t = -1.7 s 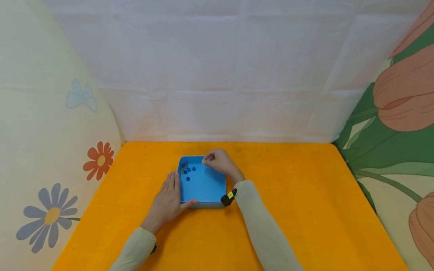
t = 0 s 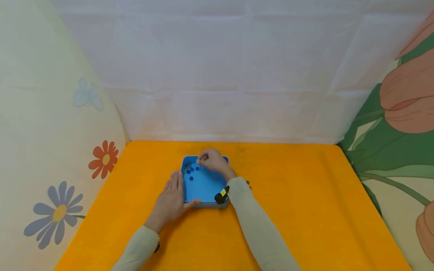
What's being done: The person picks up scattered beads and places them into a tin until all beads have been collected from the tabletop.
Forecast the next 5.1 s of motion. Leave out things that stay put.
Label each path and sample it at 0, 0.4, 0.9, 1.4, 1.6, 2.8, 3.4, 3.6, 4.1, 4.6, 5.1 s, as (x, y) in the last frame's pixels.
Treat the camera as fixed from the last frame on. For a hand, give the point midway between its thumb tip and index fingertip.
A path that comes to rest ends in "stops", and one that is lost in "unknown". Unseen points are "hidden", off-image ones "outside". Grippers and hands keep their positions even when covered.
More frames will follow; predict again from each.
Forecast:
right hand: (190, 161) (190, 160) (191, 160) (195, 159) (198, 159) (216, 167) (228, 179) (231, 181) (241, 188) stops

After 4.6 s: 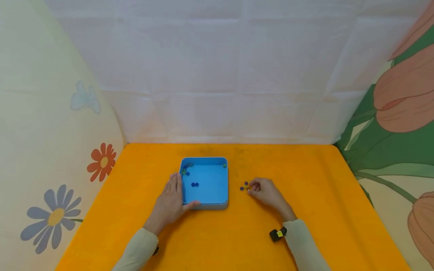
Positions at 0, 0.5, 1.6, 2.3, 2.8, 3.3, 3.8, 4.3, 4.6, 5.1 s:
dark green glass bead: (249, 188) (248, 188) (242, 185) (236, 176) (226, 172) (218, 167) (211, 163) (204, 161) (202, 162) (195, 166)
right hand: (240, 190) (240, 191) (234, 186) (226, 178) (217, 173) (209, 169) (202, 165) (194, 163) (193, 163) (209, 163)

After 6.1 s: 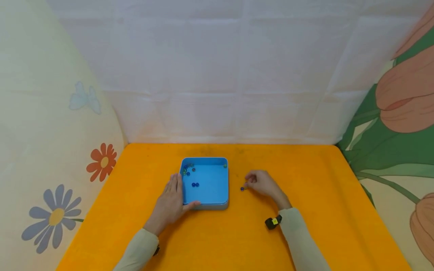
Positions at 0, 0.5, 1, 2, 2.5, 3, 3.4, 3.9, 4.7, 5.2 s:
blue glass bead: (246, 184) (246, 184) (246, 184) (240, 179) (233, 175) (225, 170) (216, 166) (206, 162) (200, 165) (195, 167)
right hand: (237, 182) (238, 186) (238, 188) (231, 179) (224, 176) (215, 171) (207, 166) (197, 163) (192, 164) (196, 163)

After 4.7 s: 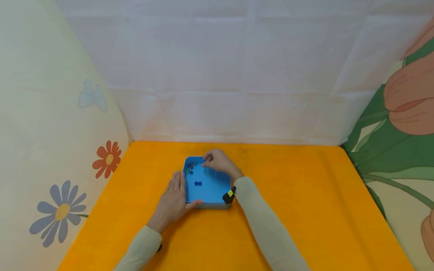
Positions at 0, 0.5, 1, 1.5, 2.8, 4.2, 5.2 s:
yellow-green glass bead: (248, 188) (248, 188) (248, 188) (248, 188) (248, 189) (231, 172) (210, 161)
right hand: (195, 163) (200, 162) (222, 172) (238, 184) (239, 190) (222, 172) (202, 163)

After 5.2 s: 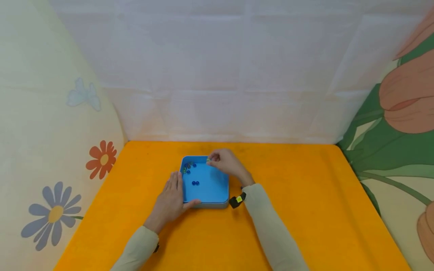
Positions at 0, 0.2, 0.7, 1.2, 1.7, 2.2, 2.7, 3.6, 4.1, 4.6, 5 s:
yellow-green glass bead: (208, 160) (206, 160) (202, 161) (201, 162) (197, 168) stops
blue glass bead: (242, 188) (242, 188) (242, 188) (242, 188) (242, 188) (242, 188) (242, 188) (243, 187) (243, 187) (243, 187) (238, 178)
right hand: (200, 162) (198, 162) (194, 163) (193, 162) (198, 161) (222, 172) (234, 185) (235, 191) (235, 191) (234, 190) (231, 182)

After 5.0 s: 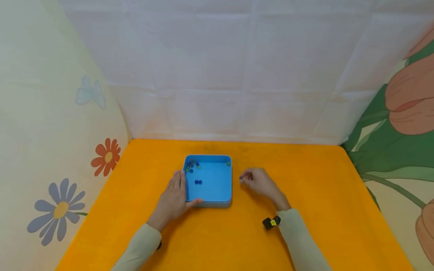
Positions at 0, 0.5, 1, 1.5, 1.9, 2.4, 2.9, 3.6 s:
blue glass bead: (241, 178) (233, 169) (220, 164) (214, 161) (209, 160) (202, 162) (199, 165) (191, 181)
right hand: (233, 181) (225, 171) (212, 166) (206, 162) (201, 161) (194, 163) (190, 167) unknown

